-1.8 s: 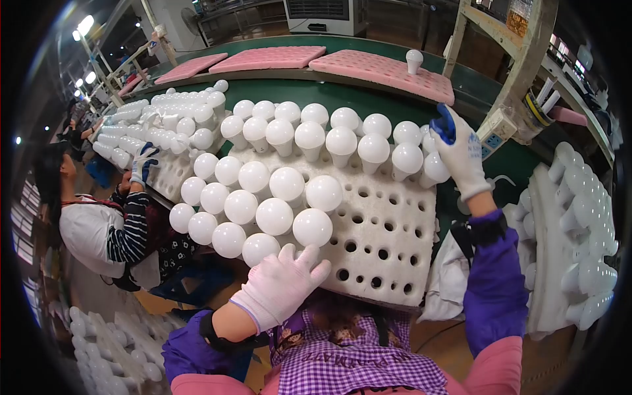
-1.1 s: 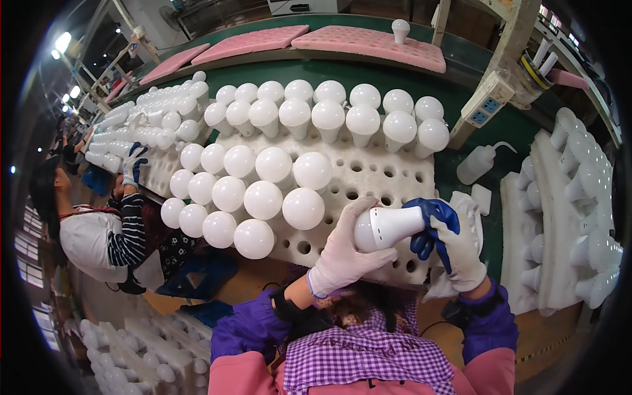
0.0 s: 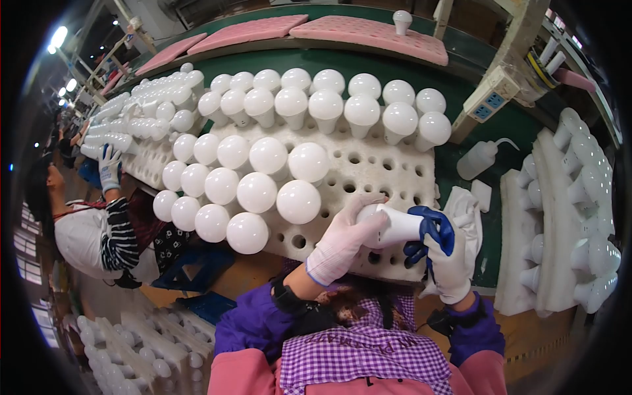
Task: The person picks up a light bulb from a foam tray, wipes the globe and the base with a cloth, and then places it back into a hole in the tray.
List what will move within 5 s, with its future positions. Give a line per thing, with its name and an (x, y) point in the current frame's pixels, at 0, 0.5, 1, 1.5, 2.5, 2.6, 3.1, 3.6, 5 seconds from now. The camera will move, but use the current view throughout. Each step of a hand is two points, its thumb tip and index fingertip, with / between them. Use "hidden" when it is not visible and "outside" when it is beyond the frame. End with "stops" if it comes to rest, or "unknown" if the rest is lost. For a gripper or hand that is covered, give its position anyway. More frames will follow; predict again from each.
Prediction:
small white sponge piece: hidden (440, 191) (458, 190) (453, 189) (408, 202) (407, 194) (407, 206) (400, 222) (412, 197)
left hand: (385, 215)/(383, 201) (398, 247)/(382, 202) (399, 244)/(386, 199) stops
right hand: (420, 227)/(415, 214) (442, 210)/(450, 188) (453, 199)/(464, 181) (455, 198)/(462, 182) (417, 220)/(420, 199) (416, 217)/(420, 197) (423, 221)/(416, 200) (424, 236)/(408, 214) (427, 214)/(421, 197)

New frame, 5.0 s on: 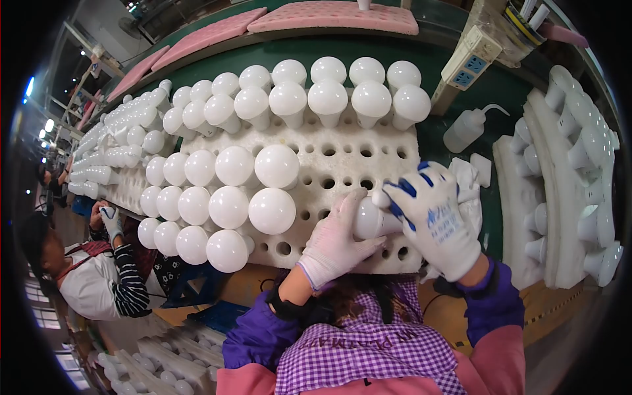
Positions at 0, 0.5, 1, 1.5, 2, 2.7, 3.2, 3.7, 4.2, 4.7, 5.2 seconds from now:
white LED bulb: (373, 219) (371, 218) (373, 219) (373, 215) (388, 215) (389, 227) (416, 287) (391, 223) (386, 229) (385, 226) (383, 210)
white wiping cloth: (466, 193) (466, 193) (466, 193) (466, 193) (448, 225) (463, 225) (442, 281) (472, 234) (479, 211) stops
small white sponge piece: (380, 199) (380, 226) (421, 137) (431, 159) (437, 161) stops
left hand: (381, 239)/(360, 189) (383, 239)/(362, 188) (372, 247)/(351, 191) (379, 245)/(348, 186) (381, 229)/(375, 202) (398, 241)/(380, 215) (407, 295)/(429, 255) (379, 234)/(384, 214) (346, 198)/(391, 213) (343, 201)/(390, 212) (379, 245)/(347, 177)
right hand: (405, 208)/(395, 191) (407, 230)/(395, 214) (425, 143)/(428, 135) (431, 162)/(438, 144) (456, 222)/(461, 210) (480, 259)/(496, 228) (426, 248)/(409, 230) (452, 234)/(451, 196) (414, 244)/(410, 196) (416, 236)/(409, 187) (421, 219)/(413, 180)

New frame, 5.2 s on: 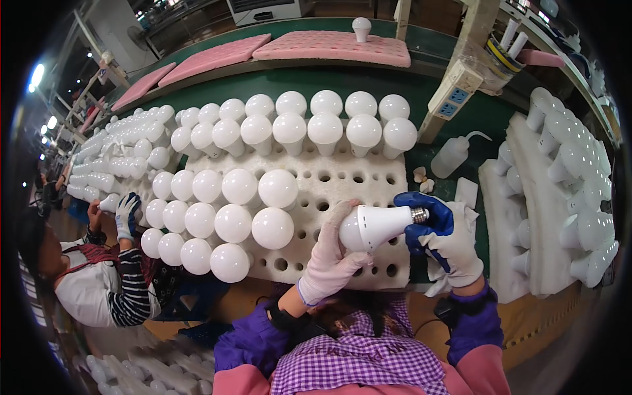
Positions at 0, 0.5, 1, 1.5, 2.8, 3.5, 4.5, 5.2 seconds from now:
white LED bulb: (375, 226) (390, 78) (346, 101) stops
white LED bulb: (273, 228) (275, 219) (287, 234) (336, 233) (345, 228) (356, 76) (251, 77) (251, 77)
white LED bulb: (278, 189) (278, 189) (278, 189) (278, 189) (278, 189) (284, 186) (332, 230) (339, 226)
left hand: (372, 257)/(344, 199) (315, 242)/(308, 203) (291, 252)/(281, 207) (347, 262)/(316, 207) (352, 258)/(334, 205) (300, 207)/(285, 165) (326, 250)/(322, 209) (347, 256)/(319, 203)
right hand: (409, 234)/(402, 201) (416, 85)/(419, 68) (378, 187)/(368, 163) (365, 228)/(357, 215) (373, 229)/(366, 205) (381, 72)/(385, 58) (358, 250)/(354, 207) (361, 231)/(361, 202)

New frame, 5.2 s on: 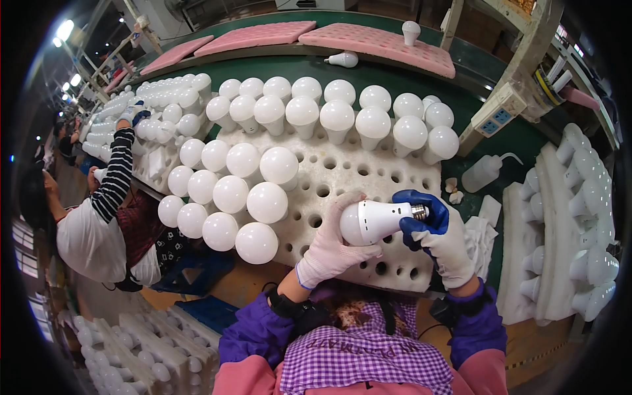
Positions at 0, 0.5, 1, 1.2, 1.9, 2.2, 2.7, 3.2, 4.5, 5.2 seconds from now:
white LED bulb: (377, 221) (378, 230) (380, 223) (382, 224) (383, 226) (384, 226) (398, 233) (437, 131) hidden (459, 127)
white LED bulb: (442, 143) (442, 143) (442, 143) (442, 143) (442, 143) (442, 143) (442, 143) (442, 143) (450, 185) (414, 228)
left hand: (379, 252)/(360, 195) (362, 243)/(372, 215) (376, 246)/(369, 203) (383, 253)/(373, 206) (388, 250)/(374, 214) (394, 252)/(370, 207) (399, 259)/(383, 218) (402, 244)/(394, 198) (451, 206)/(448, 154) (415, 238)/(409, 213)
right hand: (402, 228)/(403, 200) (397, 249)/(399, 210) (415, 214)/(404, 197) (418, 209)/(406, 199) (420, 199)/(408, 204) (420, 196)/(411, 206) (431, 202)/(415, 205) (465, 124)/(470, 117) (470, 207)/(459, 189) (437, 227)/(439, 214)

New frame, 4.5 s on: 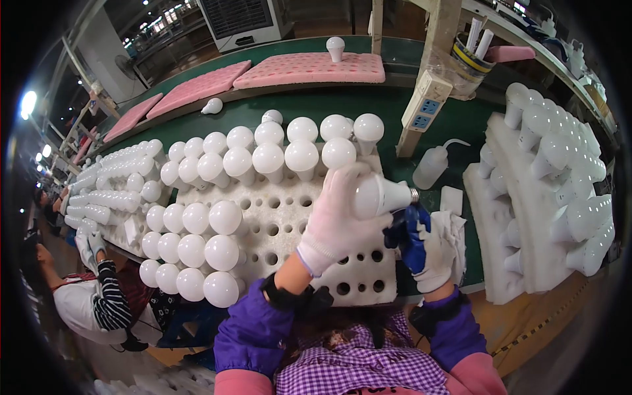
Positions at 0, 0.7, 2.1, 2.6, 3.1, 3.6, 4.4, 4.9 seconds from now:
white LED bulb: (379, 197) (356, 246) (347, 249) (349, 253) (335, 257) (346, 256) stops
white wiping cloth: (453, 242) (453, 242) (453, 242) (418, 247) (353, 246) (359, 250) (352, 246) (363, 239)
left hand: (384, 217)/(365, 169) (353, 257)/(352, 233) (354, 270)/(325, 233) (355, 275)/(331, 235) (354, 272)/(335, 238) (358, 271)/(334, 236) (355, 271)/(332, 240) (347, 272)/(328, 239)
right hand: (409, 211)/(396, 196) (375, 242)/(377, 228) (403, 235)/(405, 214) (424, 248)/(446, 221) (355, 262)/(362, 240) (350, 272)/(355, 247) (359, 256)/(367, 238) (351, 261)/(362, 243)

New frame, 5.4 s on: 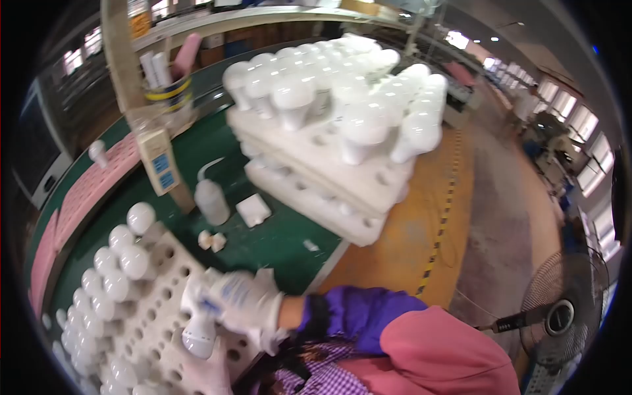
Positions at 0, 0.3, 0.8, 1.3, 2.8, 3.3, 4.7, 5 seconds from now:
white LED bulb: (200, 334) (191, 342) (181, 347) (183, 344) (185, 369) (185, 367) (93, 236) (93, 236)
white LED bulb: (141, 217) (141, 217) (141, 217) (141, 217) (141, 217) (141, 217) (143, 219) (128, 218)
white wiping cloth: (222, 291) (245, 277) (223, 265) stops
left hand: (219, 340)/(178, 330) (176, 348)/(199, 331) (170, 340)/(199, 327) (169, 343)/(196, 322) (181, 363)/(182, 359) (178, 363)/(179, 356) (199, 343)/(190, 340) (199, 345)/(184, 338)
right hand: (210, 299)/(207, 287) (231, 264)/(224, 243) (171, 302)/(173, 312) (181, 319)/(174, 313) (226, 354)/(174, 342) (221, 344)/(170, 345) (154, 226)/(145, 207) (138, 244)/(136, 216)

